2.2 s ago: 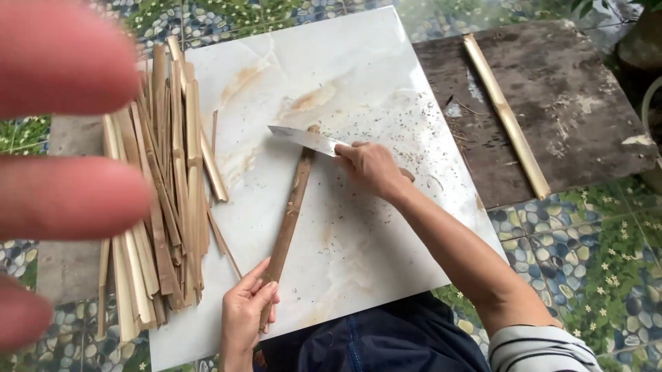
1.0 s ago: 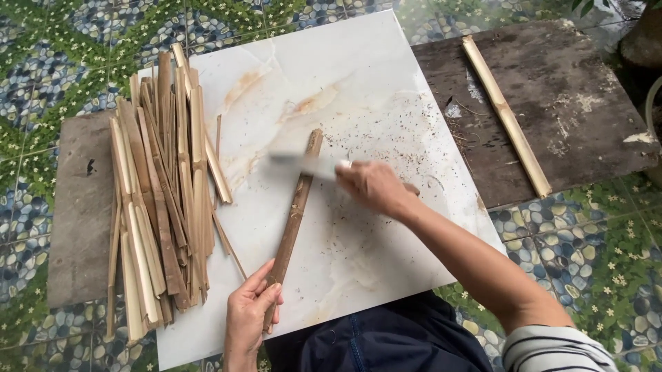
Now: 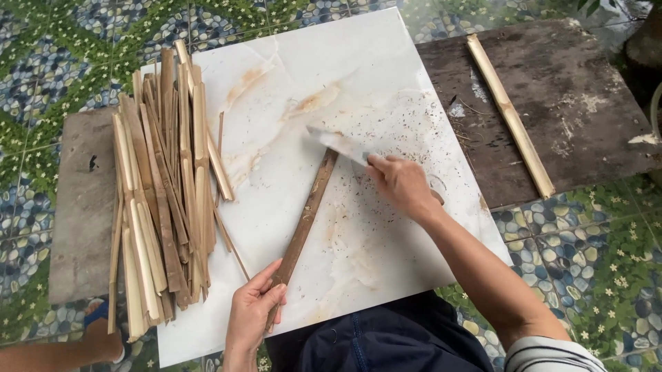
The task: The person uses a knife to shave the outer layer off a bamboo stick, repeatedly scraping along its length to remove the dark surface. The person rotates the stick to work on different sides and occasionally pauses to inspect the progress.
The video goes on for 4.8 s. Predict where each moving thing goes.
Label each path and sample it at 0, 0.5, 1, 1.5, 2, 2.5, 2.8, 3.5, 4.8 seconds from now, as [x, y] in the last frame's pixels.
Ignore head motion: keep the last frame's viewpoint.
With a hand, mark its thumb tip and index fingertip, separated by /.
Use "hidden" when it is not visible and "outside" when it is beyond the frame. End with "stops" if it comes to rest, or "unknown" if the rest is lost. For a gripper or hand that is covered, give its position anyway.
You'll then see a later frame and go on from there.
large knife with wooden handle: [362, 155] [345, 188] [352, 180] [364, 152] [335, 188] [358, 149] [342, 177] [351, 176] [370, 151]
split bamboo stick with dark brown skin: [303, 229] [311, 204] [335, 168] [332, 167] [319, 164] [322, 190] [318, 197] [315, 204] [323, 190]
left hand: [284, 289]/[279, 260] [292, 255]/[287, 231] [313, 216]/[315, 203] [311, 214]/[311, 205] [306, 212]/[305, 205] [297, 241]/[299, 229] [291, 248]/[294, 235] [287, 253]/[286, 235] [293, 241]/[295, 226]
right hand: [371, 171]/[365, 161] [357, 195]/[354, 191] [370, 187]/[358, 178] [375, 172]/[365, 163] [353, 189]/[342, 181] [366, 167]/[355, 158] [360, 181]/[350, 173] [363, 180]/[358, 177] [382, 167]/[374, 160]

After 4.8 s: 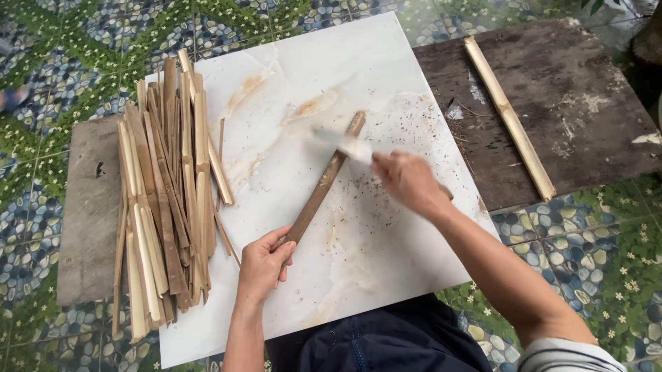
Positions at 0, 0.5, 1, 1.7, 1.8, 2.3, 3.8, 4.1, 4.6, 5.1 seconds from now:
large knife with wooden handle: [366, 154] [348, 183] [377, 147] [359, 177] [382, 133] [357, 172] [368, 171] [381, 163] [320, 225] [364, 153]
split bamboo stick with dark brown skin: [320, 193] [318, 198] [320, 199] [322, 201] [321, 198] [317, 206] [314, 211] [315, 219] [277, 262] [346, 203]
left hand: [290, 244]/[293, 229] [289, 251]/[289, 232] [290, 253]/[289, 235] [292, 255]/[291, 235] [291, 255]/[289, 235] [290, 255]/[289, 236] [289, 256]/[289, 236] [276, 268]/[281, 245] [270, 266]/[292, 250] [319, 226]/[303, 194]
right hand: [378, 170]/[371, 163] [365, 182]/[361, 179] [382, 159]/[382, 160] [371, 174]/[372, 177] [386, 149]/[387, 153] [369, 179]/[365, 174] [379, 179]/[375, 172] [378, 182]/[386, 174] [345, 272]/[330, 218] [340, 202]/[348, 179]

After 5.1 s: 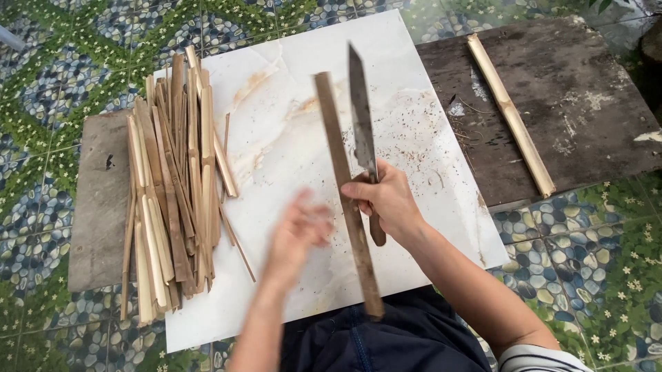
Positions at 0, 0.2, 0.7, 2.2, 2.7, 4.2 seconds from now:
large knife with wooden handle: [365, 147] [367, 151] [358, 223] [355, 204] [359, 198] [351, 227]
split bamboo stick with dark brown skin: [348, 196] [350, 203] [337, 198] [335, 196] [334, 198] [328, 198]
left hand: [320, 218]/[306, 187] [356, 258]/[354, 229] [329, 250]/[333, 225] [329, 247]/[335, 231] [328, 246]/[334, 232] [323, 246]/[328, 242]
right hand: [342, 195]/[349, 172] [351, 183]/[359, 165] [373, 232]/[365, 215] [361, 224]/[355, 208] [368, 212]/[362, 197] [359, 237]/[353, 220]

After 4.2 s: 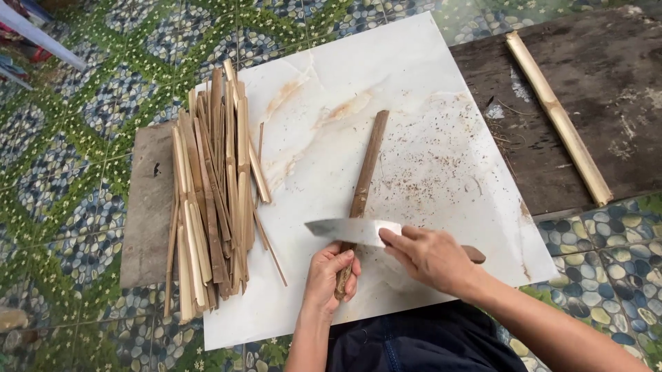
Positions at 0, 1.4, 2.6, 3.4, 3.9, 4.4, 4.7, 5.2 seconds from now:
large knife with wooden handle: [383, 234] [393, 229] [413, 196] [418, 179] [391, 221] [407, 203] [397, 214] [388, 228]
split bamboo stick with dark brown skin: [359, 204] [375, 207] [376, 201] [374, 201] [367, 199] [369, 198] [368, 199] [363, 207]
left hand: [354, 251]/[359, 248] [364, 255]/[370, 239] [364, 256]/[365, 232] [359, 246]/[363, 228] [354, 241]/[361, 228] [352, 246]/[356, 230] [351, 244]/[360, 228] [345, 256]/[354, 238]
right hand: [391, 244]/[385, 226] [398, 242]/[395, 226] [412, 211]/[407, 197] [424, 195]/[419, 188] [399, 231]/[392, 219] [413, 215]/[403, 205] [402, 220]/[399, 207] [399, 234]/[389, 220]

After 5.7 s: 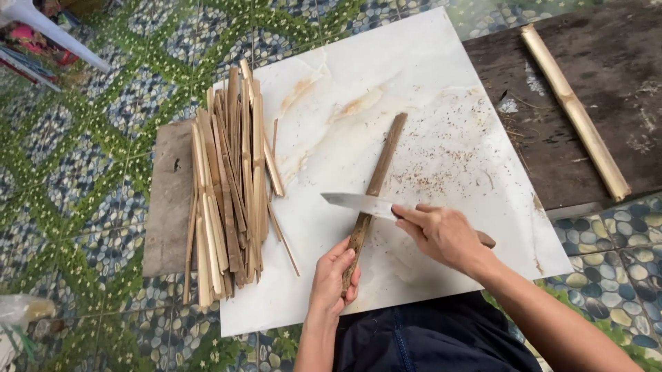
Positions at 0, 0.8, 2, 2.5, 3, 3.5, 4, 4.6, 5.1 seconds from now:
large knife with wooden handle: [394, 211] [393, 228] [426, 166] [418, 167] [402, 185] [438, 166] [447, 159] [445, 153] [451, 145]
split bamboo stick with dark brown skin: [369, 205] [366, 207] [358, 225] [357, 225] [359, 224] [367, 215] [395, 220] [391, 225] [395, 220]
left hand: [353, 252]/[359, 234] [350, 255]/[357, 240] [335, 275]/[336, 254] [335, 275]/[336, 255] [336, 276]/[338, 256] [344, 277]/[346, 257] [374, 270]/[379, 250] [391, 255]/[394, 256] [395, 276]/[396, 263]
right hand: [402, 223]/[394, 210] [402, 235]/[395, 219] [430, 181]/[426, 173] [422, 177]/[421, 177] [412, 192]/[408, 189] [432, 182]/[433, 174] [402, 188]/[420, 194] [390, 199]/[404, 202] [395, 195]/[408, 195]

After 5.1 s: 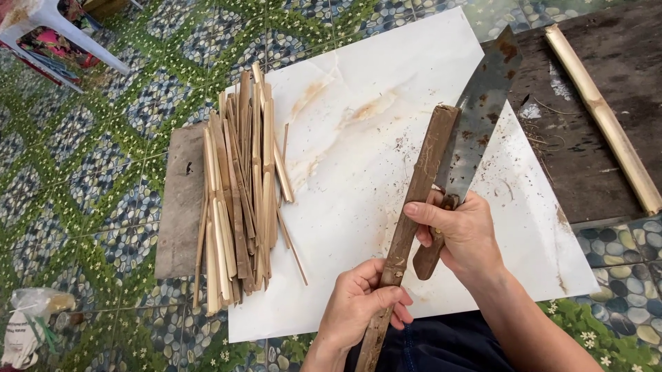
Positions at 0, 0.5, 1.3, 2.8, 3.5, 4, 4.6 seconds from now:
large knife with wooden handle: [465, 157] [452, 166] [450, 165] [388, 254] [399, 235] [396, 270] [401, 251]
split bamboo stick with dark brown skin: [404, 234] [401, 233] [397, 237] [373, 247] [371, 250] stops
left hand: [404, 292]/[406, 278] [399, 274]/[398, 272] [401, 284]/[404, 279] [373, 286]/[377, 278] [377, 293]/[377, 281] [372, 292]/[371, 284] [370, 292]/[369, 285]
right hand: [405, 208]/[418, 207] [409, 214]/[400, 181] [401, 214]/[404, 225] [407, 278]/[399, 246] [408, 263]/[401, 238] [409, 285]/[401, 259] [411, 273]/[403, 246]

